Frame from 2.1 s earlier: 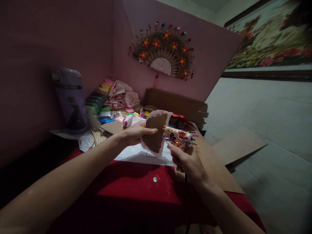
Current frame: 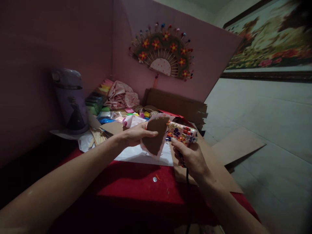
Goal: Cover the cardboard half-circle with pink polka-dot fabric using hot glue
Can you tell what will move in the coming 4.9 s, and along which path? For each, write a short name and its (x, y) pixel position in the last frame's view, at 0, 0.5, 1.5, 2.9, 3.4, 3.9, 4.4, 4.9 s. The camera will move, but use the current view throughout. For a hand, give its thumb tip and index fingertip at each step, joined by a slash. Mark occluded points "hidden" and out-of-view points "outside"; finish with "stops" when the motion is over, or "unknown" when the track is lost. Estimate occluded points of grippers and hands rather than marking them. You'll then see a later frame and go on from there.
floral hot glue gun: (183, 136) (182, 141) (183, 142) (178, 150) (181, 143) (180, 147) (182, 143) (178, 152)
right hand: (172, 137)/(178, 151) (169, 143)/(175, 158) (170, 144)/(176, 159) (167, 152)/(174, 169) (169, 146)/(174, 159) (168, 150)/(171, 164) (170, 145)/(174, 161) (167, 155)/(175, 171)

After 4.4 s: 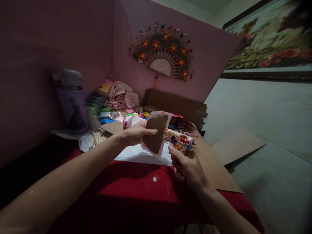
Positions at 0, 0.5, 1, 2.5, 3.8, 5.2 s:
cardboard half-circle with pink fabric: (156, 133) (155, 132) (155, 132) (151, 120) (152, 125) (157, 129)
floral hot glue gun: (181, 142) (178, 152) (178, 150) (204, 160) stops
left hand: (159, 133)/(162, 129) (158, 132)/(161, 128) (158, 131)/(161, 126) (151, 119)/(155, 115) (155, 123)/(157, 118) (160, 130)/(163, 124)
right hand: (169, 145)/(174, 160) (167, 155)/(174, 171) (169, 153)/(176, 169) (168, 130)/(168, 141) (162, 136)/(155, 152) (167, 131)/(163, 146)

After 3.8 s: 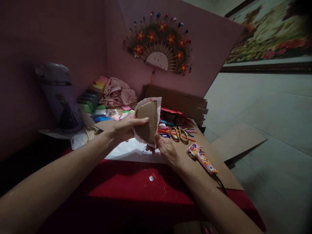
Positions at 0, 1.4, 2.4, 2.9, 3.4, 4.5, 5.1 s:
cardboard half-circle with pink fabric: (147, 122) (152, 126) (150, 126) (152, 129) (156, 133) stops
left hand: (150, 120)/(152, 114) (155, 127)/(159, 120) (154, 125)/(156, 120) (155, 128)/(158, 121) (158, 134)/(162, 130) (155, 132)/(162, 128) (157, 134)/(161, 129)
right hand: (157, 134)/(150, 150) (163, 128)/(159, 144) (160, 130)/(155, 142) (167, 125)/(162, 139) unknown

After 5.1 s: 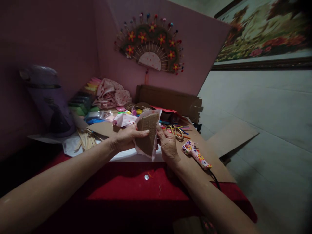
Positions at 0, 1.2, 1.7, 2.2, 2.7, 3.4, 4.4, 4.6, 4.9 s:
cardboard half-circle with pink fabric: (148, 133) (150, 132) (149, 131) (148, 132) (148, 133) (147, 133) (150, 138) (150, 139) (152, 141)
left hand: (150, 133)/(154, 128) (154, 134)/(155, 130) (154, 134)/(154, 129) (152, 133)/(152, 130) (152, 134)/(153, 129) (150, 132)/(153, 126) (152, 139)/(156, 136) (153, 139)/(157, 137) (155, 140)/(158, 137)
right hand: (157, 128)/(156, 138) (158, 131)/(155, 131) (159, 131)/(157, 131) (157, 132)/(157, 133) (158, 132)/(155, 133) (156, 128)/(155, 137) (160, 124)/(159, 132) (161, 124)/(157, 130) (164, 126)/(160, 136)

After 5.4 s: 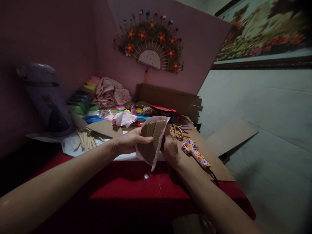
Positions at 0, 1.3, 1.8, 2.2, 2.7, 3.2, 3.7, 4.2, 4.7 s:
cardboard half-circle with pink fabric: (152, 141) (153, 142) (154, 144) (154, 144) (154, 144) (152, 143) (148, 134) (150, 136) (147, 132)
left hand: (154, 140)/(158, 136) (156, 143)/(158, 139) (158, 145)/(160, 139) (158, 146)/(162, 138) (160, 145)/(162, 141) (157, 142)/(160, 136) (151, 132)/(155, 124) (154, 135)/(156, 130) (152, 131)/(153, 127)
right hand: (165, 124)/(162, 138) (167, 121)/(163, 130) (172, 121)/(164, 134) (170, 123)/(162, 135) (170, 122)/(166, 139) (164, 123)/(160, 136) (160, 122)/(154, 132) (157, 127)/(157, 139) (157, 126)/(156, 132)

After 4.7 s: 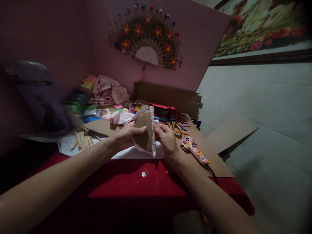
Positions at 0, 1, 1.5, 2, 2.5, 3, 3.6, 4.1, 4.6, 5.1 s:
cardboard half-circle with pink fabric: (144, 130) (148, 136) (142, 125) (141, 127) (142, 127) (143, 128) (149, 134) (160, 126) (164, 123) (162, 123)
left hand: (149, 129)/(151, 124) (153, 135)/(153, 130) (145, 124)/(146, 120) (144, 124)/(145, 121) (145, 124)/(145, 121) (148, 126)/(148, 121) (153, 136)/(152, 129) (151, 124)/(153, 135) (153, 136)/(150, 138) (149, 135)/(148, 137)
right hand: (154, 124)/(153, 130) (156, 122)/(157, 132) (158, 121)/(153, 130) (144, 131)/(150, 141) (150, 126)/(151, 139) (157, 122)/(153, 134) (155, 123)/(156, 127) (169, 115)/(168, 117) (176, 112)/(173, 116) (175, 113)/(172, 117)

